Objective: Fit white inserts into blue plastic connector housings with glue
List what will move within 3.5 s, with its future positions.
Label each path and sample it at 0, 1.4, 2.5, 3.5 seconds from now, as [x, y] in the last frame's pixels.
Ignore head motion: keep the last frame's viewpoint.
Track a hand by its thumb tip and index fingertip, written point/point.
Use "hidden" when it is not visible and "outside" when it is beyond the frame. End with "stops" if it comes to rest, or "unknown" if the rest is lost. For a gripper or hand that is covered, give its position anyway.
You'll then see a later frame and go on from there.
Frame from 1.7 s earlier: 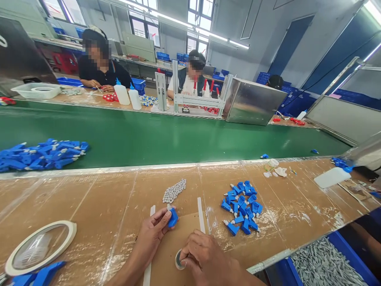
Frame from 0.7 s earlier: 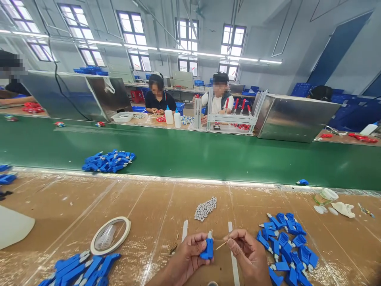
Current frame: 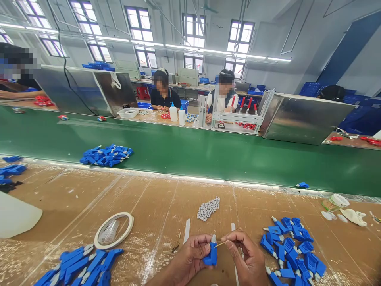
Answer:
blue connector housing with white tip: [211, 253] [206, 248] [209, 235] [212, 249]
left hand: [213, 247]/[216, 249] [208, 243]/[211, 242] [207, 236]/[211, 230] [210, 245]/[215, 242]
right hand: [228, 241]/[224, 244] outside/[215, 283] [220, 200]/[222, 207] [220, 241]/[219, 249]

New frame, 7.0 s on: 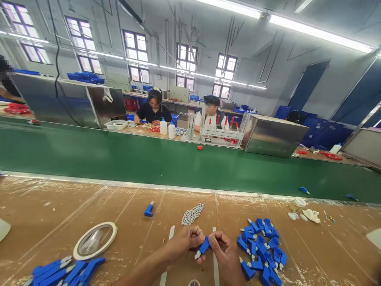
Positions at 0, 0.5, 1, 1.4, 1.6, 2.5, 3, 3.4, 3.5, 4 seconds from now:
blue connector housing with white tip: [204, 246] [193, 240] [190, 234] [192, 238] [193, 240] [192, 241] [192, 243] [191, 239] [191, 241] [193, 248]
thin wooden glue stick: hidden hidden hidden [203, 265] [205, 247] [198, 240] [204, 239] hidden hidden hidden
left hand: [209, 237]/[202, 241] [192, 239]/[198, 233] [190, 229]/[193, 231] [192, 234]/[197, 233] [193, 236]/[198, 238] [193, 235]/[199, 240] [193, 236]/[199, 239] [191, 234]/[198, 236] [191, 235]/[198, 236] [191, 244]/[200, 243]
right hand: [211, 235]/[207, 244] [192, 278]/[190, 279] [192, 276]/outside [207, 249]/[205, 261] [211, 237]/[207, 246] [201, 238]/[196, 250] [211, 236]/[206, 245] unknown

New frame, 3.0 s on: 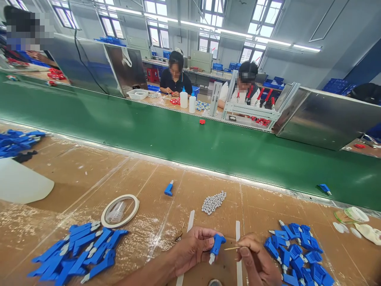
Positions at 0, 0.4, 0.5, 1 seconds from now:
blue connector housing with white tip: [217, 245] [215, 240] [215, 241] [218, 254]
left hand: [218, 241]/[223, 240] [216, 237]/[222, 236] [216, 237]/[222, 236] [217, 253]/[225, 248]

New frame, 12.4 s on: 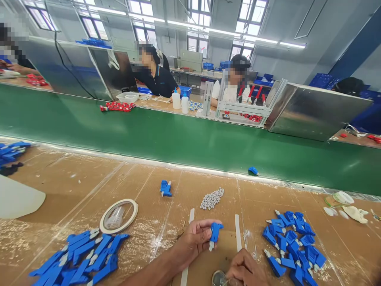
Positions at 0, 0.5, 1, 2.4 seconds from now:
blue connector housing with white tip: [215, 234] [218, 232] [208, 214] [194, 194]
blue connector housing with white tip: [254, 171] [250, 170] [256, 208] hidden
left hand: [214, 234]/[221, 226] [214, 234]/[223, 226] [204, 213]/[211, 207] [195, 192]/[192, 194]

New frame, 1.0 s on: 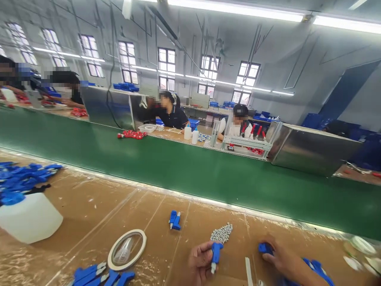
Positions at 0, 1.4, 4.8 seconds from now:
blue connector housing with white tip: [216, 254] [201, 230] [220, 274]
left hand: [213, 251]/[219, 245] [202, 226]/[200, 228] [224, 266]/[225, 281]
right hand: [265, 252]/[258, 243] [226, 248]/[216, 251] [225, 282]/outside

